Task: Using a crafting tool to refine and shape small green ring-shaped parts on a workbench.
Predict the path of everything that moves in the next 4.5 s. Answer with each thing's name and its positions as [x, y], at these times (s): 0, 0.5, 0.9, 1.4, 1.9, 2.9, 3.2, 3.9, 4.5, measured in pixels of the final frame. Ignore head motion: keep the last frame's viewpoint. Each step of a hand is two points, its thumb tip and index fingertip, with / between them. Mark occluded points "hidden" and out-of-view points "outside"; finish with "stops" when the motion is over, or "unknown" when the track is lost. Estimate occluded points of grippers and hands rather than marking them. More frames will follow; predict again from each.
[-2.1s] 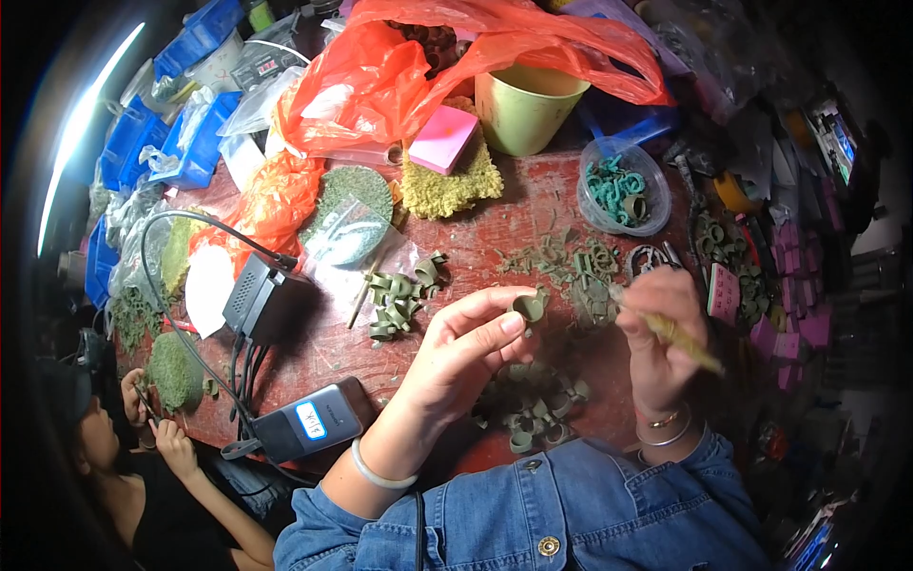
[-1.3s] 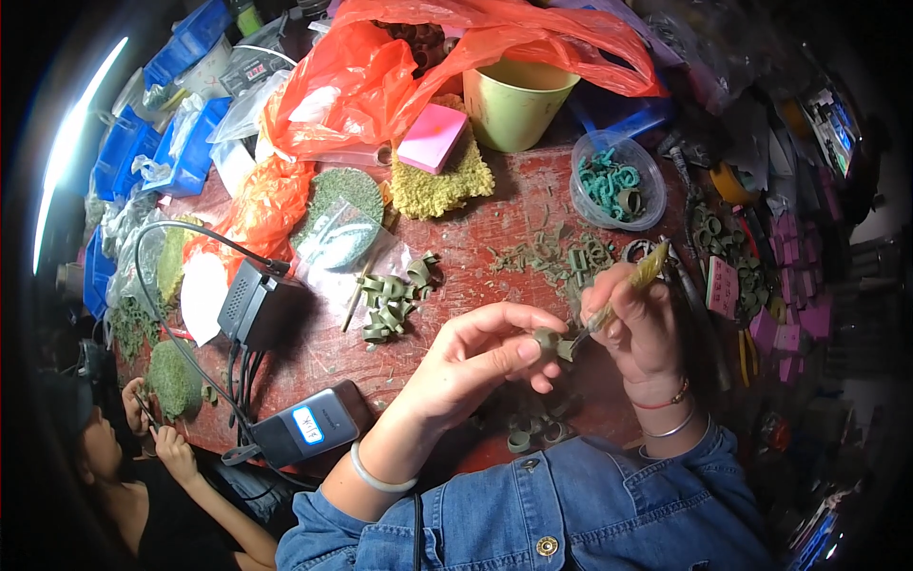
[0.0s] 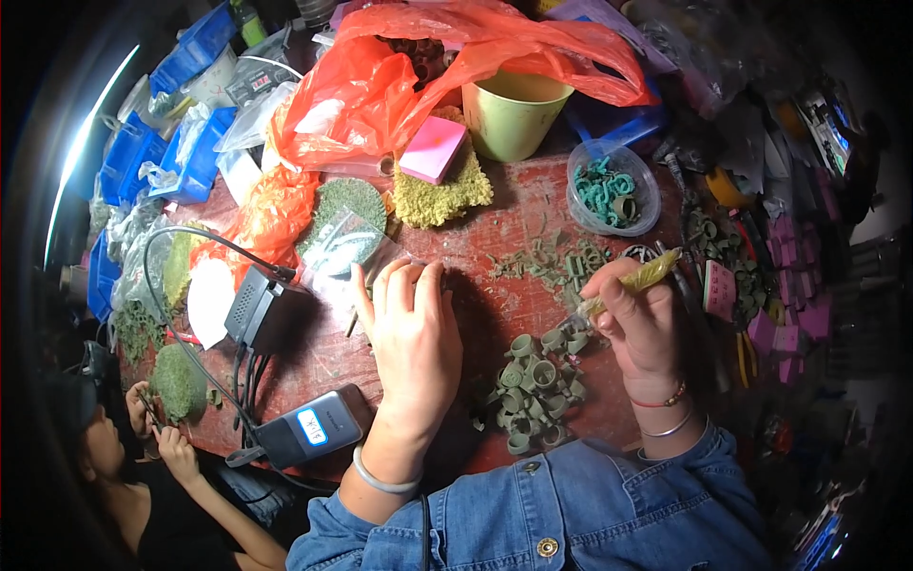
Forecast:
yellow-wrapped craft knife: [632, 283] [640, 298] [645, 296] [620, 292] [614, 338] [637, 330] [627, 341] [525, 262] hidden
small green wax ring: hidden [520, 302] [533, 314] [545, 338] [511, 303] [507, 302] [507, 303] hidden hidden
left hand: [440, 298]/[435, 262] [505, 313]/[516, 277] [510, 320]/[527, 293] [519, 333]/[543, 313] [504, 328]/[497, 274] [492, 317]/[501, 282] [496, 324]/[495, 284] [613, 285]/[628, 265] [710, 325]/[722, 311]
right hand: [607, 281]/[593, 294] [600, 297]/[591, 282] [616, 297]/[596, 290] [612, 289]/[584, 300] [560, 348]/[564, 319] [575, 314]/[582, 289] [565, 331]/[569, 304] [505, 289]/[508, 277] [532, 254]/[533, 242]

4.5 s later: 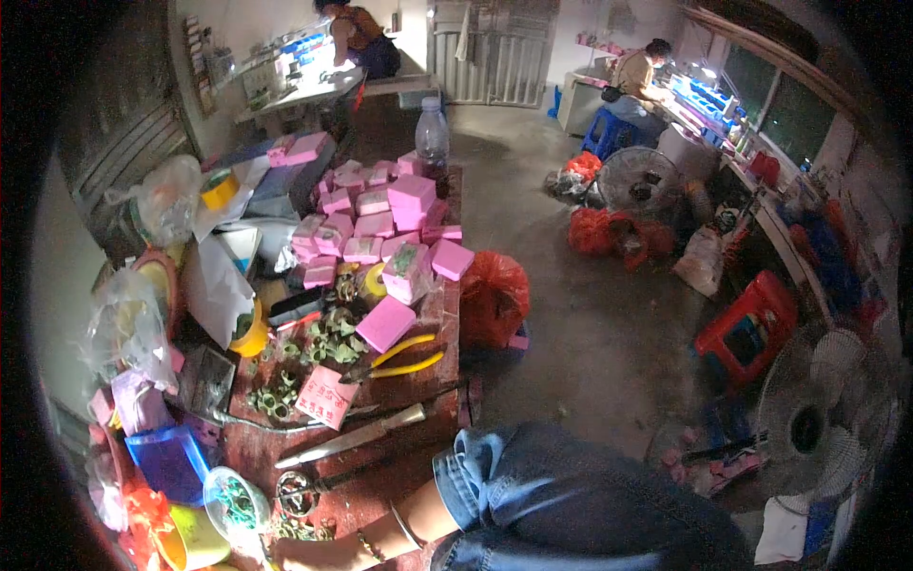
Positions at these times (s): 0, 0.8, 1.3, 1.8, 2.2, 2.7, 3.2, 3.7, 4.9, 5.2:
left hand: [324, 469]/[321, 435] [373, 422]/[372, 380] outside outside outside outside outside outside outside outside
right hand: [288, 565]/[281, 560] [295, 561]/[286, 557] outside outside outside outside outside outside outside outside

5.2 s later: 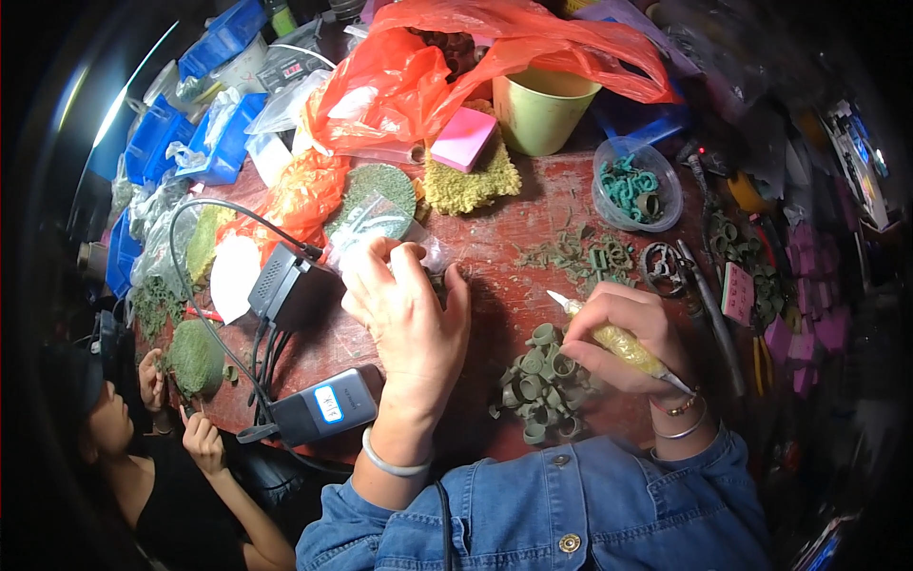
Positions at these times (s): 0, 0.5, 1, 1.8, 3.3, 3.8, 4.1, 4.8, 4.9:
yellow-wrapped craft knife: [623, 345] [611, 352] [618, 315] [634, 319] [646, 290] [636, 333] [650, 329] [659, 322] [660, 322]
small green wax ring: hidden hidden [548, 302] [558, 308] [560, 326] [541, 290] [538, 291] [541, 299] [543, 302]
left hand: [449, 274]/[417, 253] [469, 287]/[467, 264] [530, 309]/[527, 269] [546, 327]/[548, 283] [534, 309]/[562, 302] [520, 297]/[533, 266] [518, 302]/[530, 268] [523, 305]/[533, 275] [535, 316]/[530, 276]
right hand: [568, 350]/[578, 340] [559, 355]/[567, 346] [570, 313]/[578, 291] [588, 309]/[591, 288] [659, 274]/[623, 302] [579, 336]/[587, 306] [589, 315]/[598, 286] [605, 300]/[617, 276] [602, 302]/[614, 279]

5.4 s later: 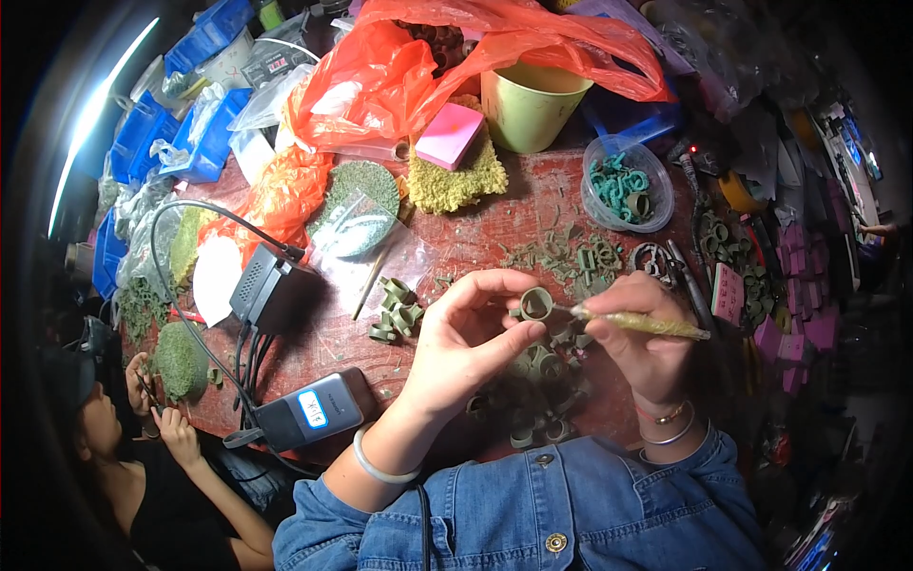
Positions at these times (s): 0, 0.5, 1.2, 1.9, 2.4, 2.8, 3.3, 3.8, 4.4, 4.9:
yellow-wrapped craft knife: [645, 324] [643, 322] [649, 310] [631, 341] [626, 357] [645, 309] [637, 305] [540, 356] [570, 366] [623, 328]
small green wax ring: hidden hidden hidden hidden hidden hidden hidden hidden [501, 275] [519, 290]
left hand: [531, 329]/[526, 279] [524, 339]/[533, 290] [528, 340]/[540, 292] [530, 339]/[540, 290] [531, 341]/[537, 293] [540, 347]/[536, 321] [438, 299]/[440, 259] [450, 302]/[428, 289] [484, 286]/[486, 273] [501, 300]/[511, 263]
right hand: [590, 316]/[597, 294] [582, 340]/[588, 315] [589, 331]/[596, 306] [569, 349]/[576, 325] [557, 357]/[564, 333] [585, 305]/[595, 287] [578, 306]/[587, 288] [514, 364]/[495, 336] [530, 373]/[520, 329] [570, 336]/[575, 306]

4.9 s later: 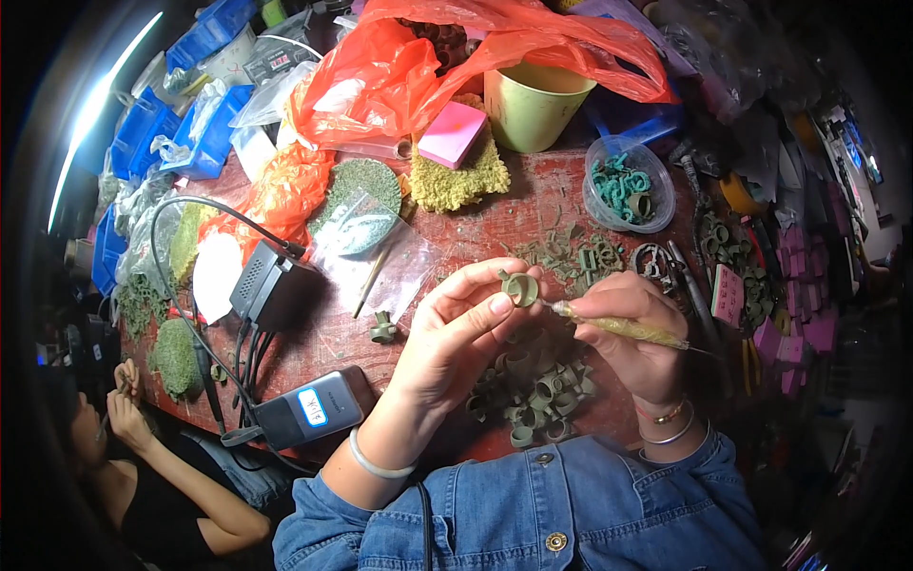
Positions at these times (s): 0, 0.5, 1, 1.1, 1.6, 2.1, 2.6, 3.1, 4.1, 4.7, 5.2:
yellow-wrapped craft knife: [625, 328] [636, 331] [652, 300] [657, 299] [638, 314] [639, 336] [658, 297] [633, 299] [630, 291] [647, 291] [646, 294]
small green wax ring: [521, 290] [518, 297] [523, 304] [521, 298] [534, 298] [535, 303] [540, 309] [550, 333] hidden hidden hidden
small green wax ring: hidden hidden hidden hidden [420, 323] [420, 323] [420, 323] [420, 323] hidden [531, 298] [547, 315]
left hand: [503, 299]/[513, 263] [492, 305]/[520, 271] [527, 327]/[521, 278] [527, 323]/[508, 269] [530, 322]/[532, 279] [532, 331]/[531, 282] [514, 302]/[546, 283] [526, 324]/[562, 314] [456, 306]/[444, 297] [520, 319]/[517, 269] [524, 313]/[538, 286]
right hand: [572, 335]/[577, 305] [576, 333]/[583, 313] [603, 298]/[610, 274] [607, 296]/[612, 276] [583, 317]/[588, 296] [584, 338]/[591, 310] [622, 299]/[613, 284] [612, 296]/[591, 302] [602, 292]/[586, 292] [608, 292]/[601, 275] [615, 302]/[601, 292]

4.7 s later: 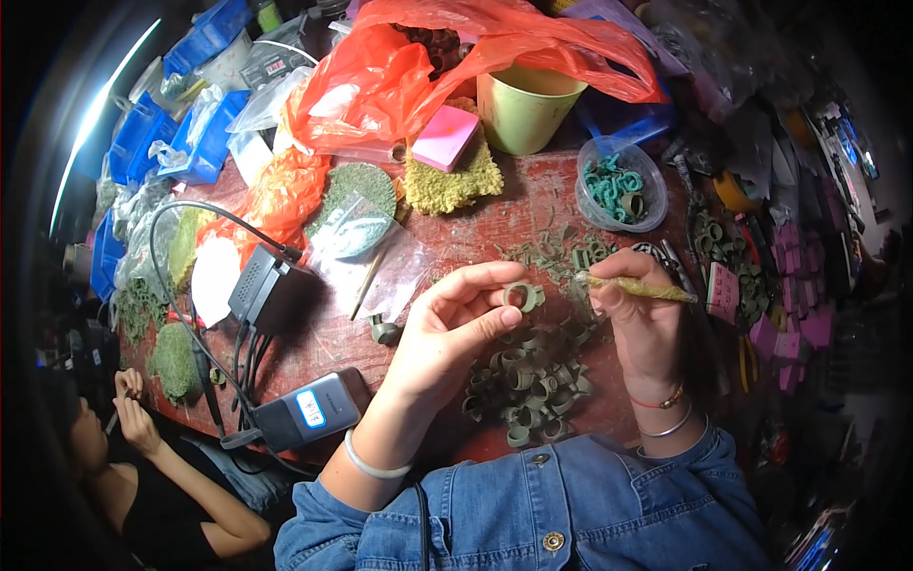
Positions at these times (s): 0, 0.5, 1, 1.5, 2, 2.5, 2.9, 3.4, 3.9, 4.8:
yellow-wrapped craft knife: [639, 288] [638, 291] [630, 287] [657, 303] [649, 325] [623, 345] [625, 338] [638, 305] [452, 331] [594, 328]
small green wax ring: [524, 297] [539, 314] [551, 334] [531, 303] [513, 295] [514, 293] [518, 296] hidden hidden hidden
small green wax ring: [384, 331] [384, 331] [384, 331] [384, 331] [384, 331] [384, 331] [384, 331] [384, 331] [384, 331] [543, 306]
left hand: [513, 318]/[510, 269] [518, 313]/[531, 286] [532, 336]/[544, 310] [513, 314]/[521, 277] [509, 319]/[504, 269] [507, 318]/[499, 267] [500, 307]/[509, 273] [530, 348]/[524, 337] [503, 300]/[505, 278] [543, 327]/[543, 273]
right hand: [600, 291]/[593, 274] [607, 299]/[593, 291] [634, 276]/[607, 302] [606, 301]/[611, 278] [583, 304]/[595, 279] [558, 354]/[560, 323] [559, 333]/[563, 304] [586, 296]/[589, 270] [420, 310]/[420, 288] [542, 328]/[553, 307]

